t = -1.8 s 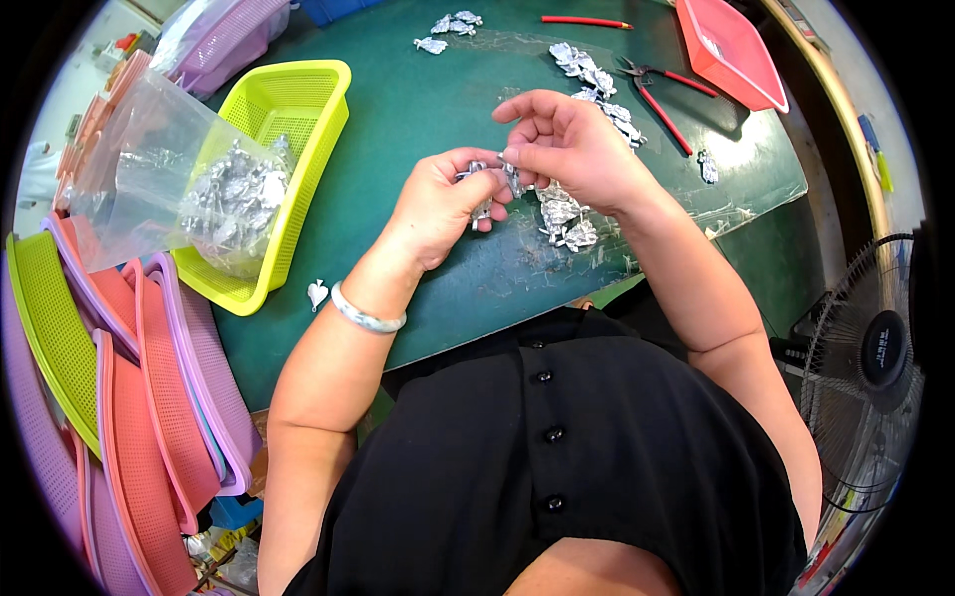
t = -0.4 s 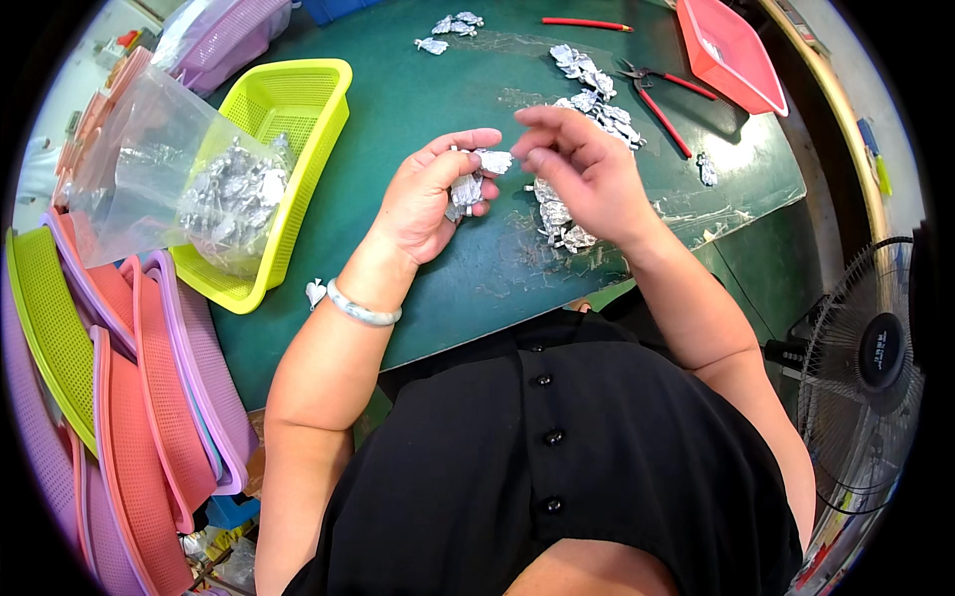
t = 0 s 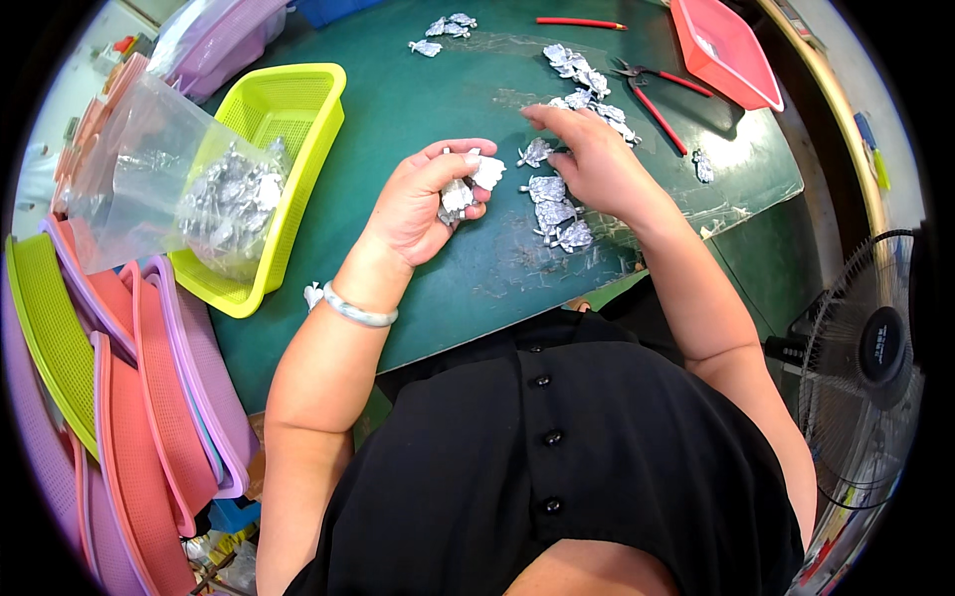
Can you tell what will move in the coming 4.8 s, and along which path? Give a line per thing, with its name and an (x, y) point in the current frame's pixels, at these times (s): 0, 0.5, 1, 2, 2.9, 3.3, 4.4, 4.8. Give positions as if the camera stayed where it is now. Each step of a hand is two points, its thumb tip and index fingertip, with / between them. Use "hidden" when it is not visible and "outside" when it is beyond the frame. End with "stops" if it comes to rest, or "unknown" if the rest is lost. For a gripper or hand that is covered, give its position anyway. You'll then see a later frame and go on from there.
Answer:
silver metal charm: (534, 152) (522, 153) (498, 175) (476, 170) hidden hidden hidden hidden
left hand: (472, 161)/(489, 149) (478, 154)/(481, 149) (479, 148)/(484, 153) (451, 144)/(474, 132) (72, 126)/(71, 105) (128, 87)/(130, 80) (490, 168)/(489, 151) (508, 186)/(492, 158)
right hand: (556, 151)/(533, 115) (539, 154)/(525, 115) (522, 165)/(504, 133) (539, 163)/(520, 131) (560, 185)/(531, 163) (554, 175)/(532, 139) (535, 167)/(526, 128) (531, 172)/(523, 122)

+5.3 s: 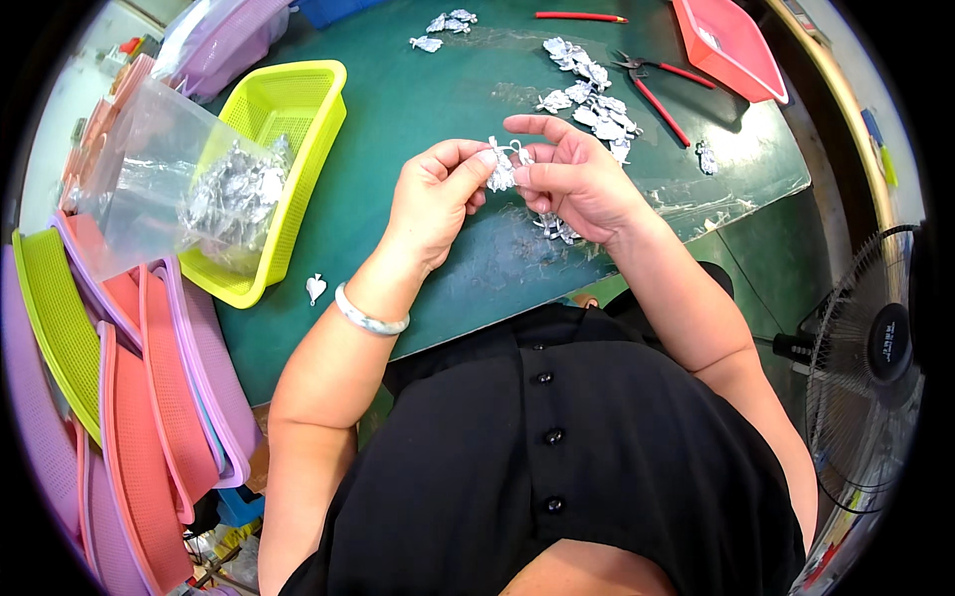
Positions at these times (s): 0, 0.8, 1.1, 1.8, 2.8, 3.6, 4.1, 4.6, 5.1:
silver metal charm: (500, 170) (478, 170) (460, 181) hidden hidden (454, 178) hidden hidden hidden
silver metal charm: (524, 156) (526, 159) (518, 163) (507, 174) (495, 169) (475, 168) hidden hidden hidden
silver metal charm: hidden hidden hidden hidden hidden hidden hidden (527, 191) (512, 163)
left hand: (492, 156)/(497, 155) (460, 132)/(495, 142) (445, 129)/(490, 145) (483, 151)/(486, 149) (474, 146)/(487, 141) (450, 142)/(493, 135) (489, 161)/(498, 161) (517, 186)/(516, 186) (500, 169)/(498, 173)
right hand: (521, 172)/(508, 129) (524, 178)/(510, 121) (526, 181)/(509, 120) (523, 186)/(505, 116) (522, 179)/(514, 120) (571, 198)/(541, 158) (582, 200)/(547, 156) (539, 179)/(518, 114) (541, 170)/(526, 126)

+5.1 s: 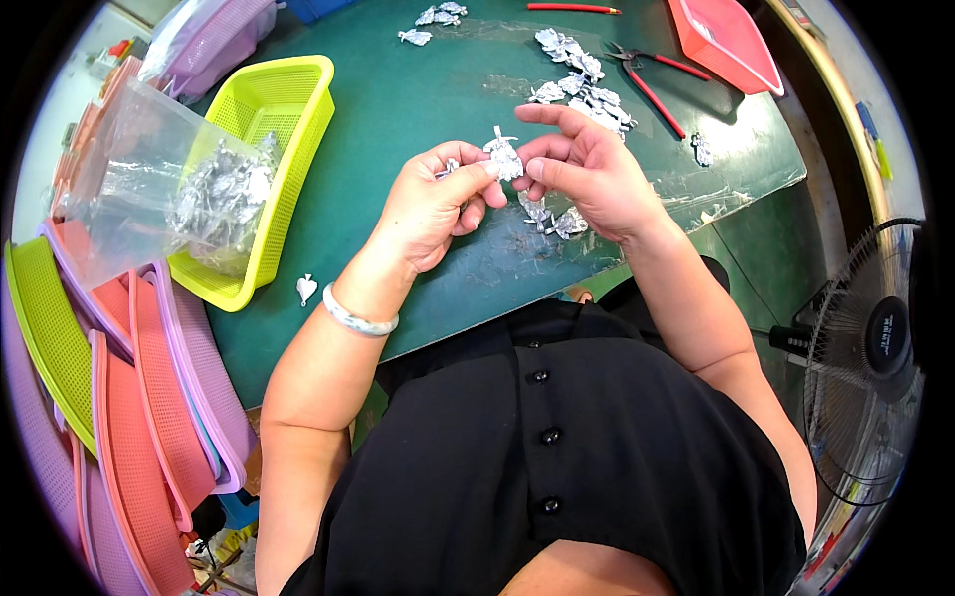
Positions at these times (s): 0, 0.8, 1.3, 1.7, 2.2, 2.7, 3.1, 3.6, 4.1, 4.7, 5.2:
silver metal charm: (504, 156) (505, 158) (491, 166) (479, 174) (470, 186) (476, 203) (470, 194) (471, 188) (467, 186) hidden hidden
silver metal charm: (537, 212) (537, 212) (537, 212) (534, 202) (539, 165) (518, 149) (514, 150) (509, 164) (503, 168) (462, 175) hidden
silver metal charm: (570, 222) (570, 222) (570, 222) (570, 222) (570, 222) (570, 222) (570, 222) (570, 222) (570, 222) (570, 222) (534, 188)
left hand: (493, 163)/(490, 167) (483, 153)/(486, 159) (476, 140)/(496, 143) (460, 137)/(489, 145) (474, 148)/(484, 155) (489, 161)/(494, 170) (478, 150)/(486, 157) (478, 150)/(488, 142) (472, 148)/(483, 140) (445, 136)/(467, 134) (503, 171)/(501, 167)
right hand: (535, 164)/(519, 118) (529, 160)/(516, 118) (522, 168)/(510, 117) (545, 227)/(508, 164) (545, 184)/(529, 113) (547, 154)/(540, 97) (546, 156)/(539, 104) (539, 161)/(535, 108) (544, 162)/(531, 112) (593, 228)/(561, 175) (552, 192)/(540, 137)

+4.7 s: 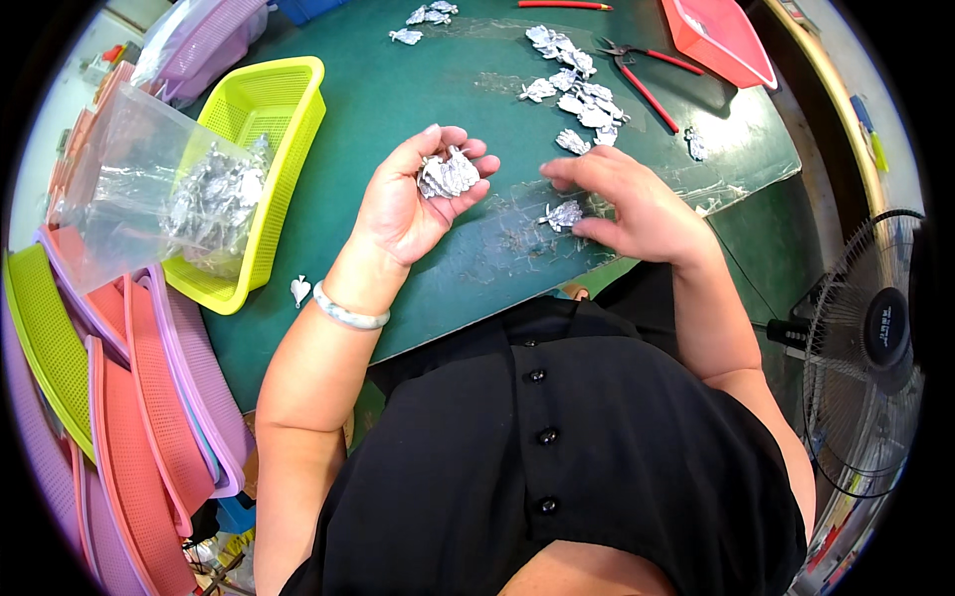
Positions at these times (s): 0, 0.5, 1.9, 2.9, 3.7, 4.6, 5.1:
silver metal charm: (563, 216) (526, 184) (498, 181) (479, 169) (440, 166) hidden hidden
pile of silver metal charms: (576, 86) (576, 86) (576, 86) (576, 86) (550, 80) (536, 129) (486, 169)
left hand: (436, 134)/(458, 132) (495, 168)/(493, 165) (477, 150)/(480, 157) (467, 144)/(484, 142) (437, 131)/(445, 123) (115, 155)/(116, 151) (290, 97)/(291, 75)
right hand: (587, 224)/(554, 171) (544, 189)/(531, 134) (527, 178)/(513, 139) (506, 187)/(491, 125) (531, 168)/(525, 112) (541, 171)/(514, 109) (498, 206)/(460, 140)

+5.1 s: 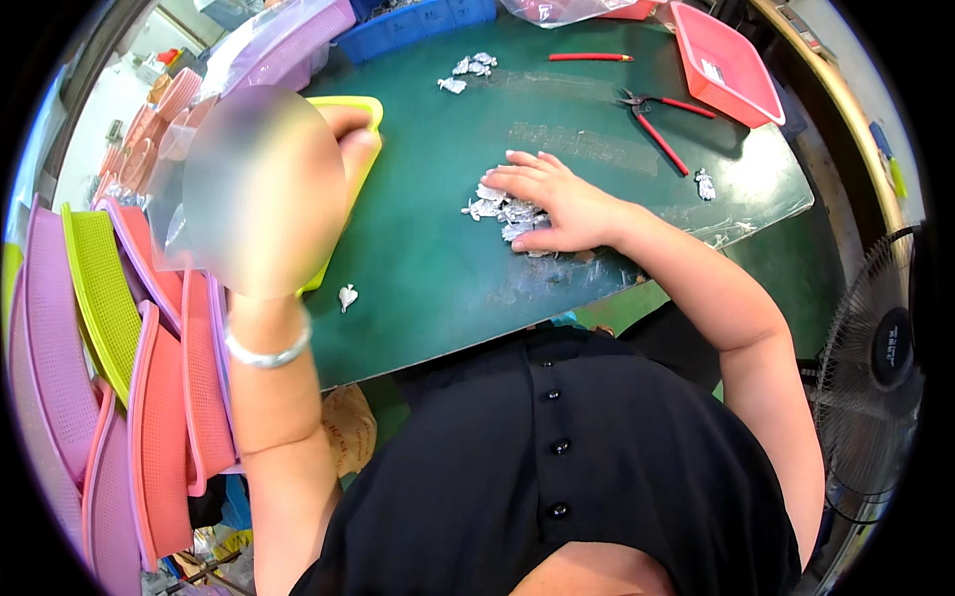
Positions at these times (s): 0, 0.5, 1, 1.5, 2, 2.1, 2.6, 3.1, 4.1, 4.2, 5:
silver metal charm: hidden hidden (496, 172) (514, 154) (506, 159) (510, 158) (506, 166) (506, 167) stops
silver metal charm: hidden hidden hidden (373, 266) (473, 194) (486, 184) (480, 192) (481, 193) (454, 197) (447, 201) (465, 213)
left hand: (356, 136)/(357, 118) (484, 201)/(483, 188) (488, 203)/(481, 179) (384, 276)/(365, 271) (470, 165)/(467, 174) (475, 153)/(484, 162) (459, 160)/(482, 167) (460, 162)/(483, 167) (455, 159)/(476, 161) (455, 159)/(476, 161) (474, 168)/(486, 164)
right hand: (523, 240)/(492, 181) (532, 207)/(509, 158) (511, 168)/(498, 142) (529, 154)/(509, 138) (524, 161)/(504, 142) (527, 159)/(507, 140) (523, 167)/(503, 146) (524, 168)/(502, 148) stops

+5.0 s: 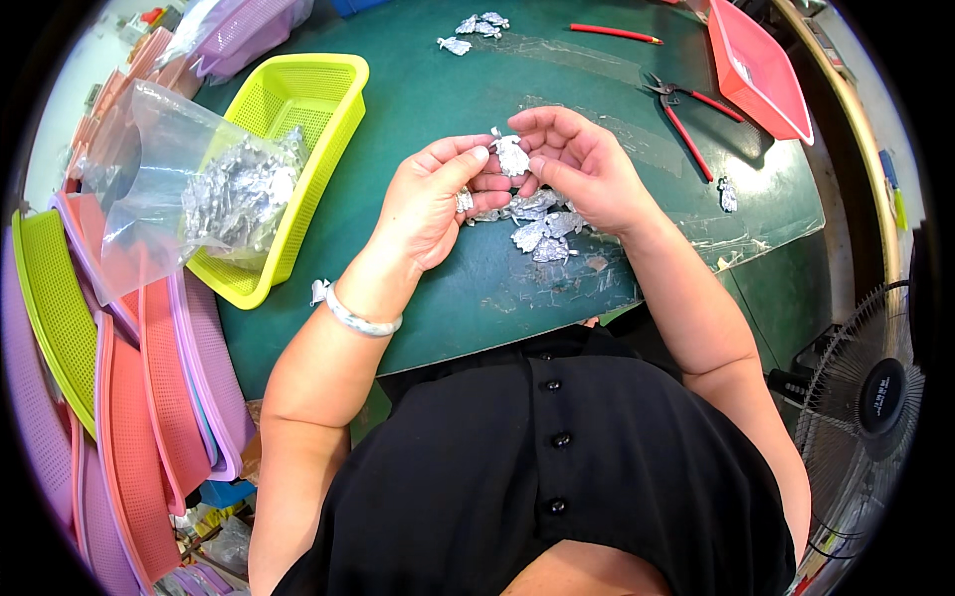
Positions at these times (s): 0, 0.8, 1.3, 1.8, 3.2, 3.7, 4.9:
silver metal charm: (510, 155) (519, 147) (517, 149) (517, 147) (472, 156) (468, 161) hidden
silver metal charm: (464, 200) (457, 181) (447, 183) (483, 162) (462, 186) (460, 192) hidden
left hand: (479, 148)/(494, 143) (464, 166)/(482, 123) (467, 163)/(468, 123) (483, 167)/(474, 119) (448, 131)/(487, 127) (447, 136)/(490, 133) (498, 161)/(500, 157)

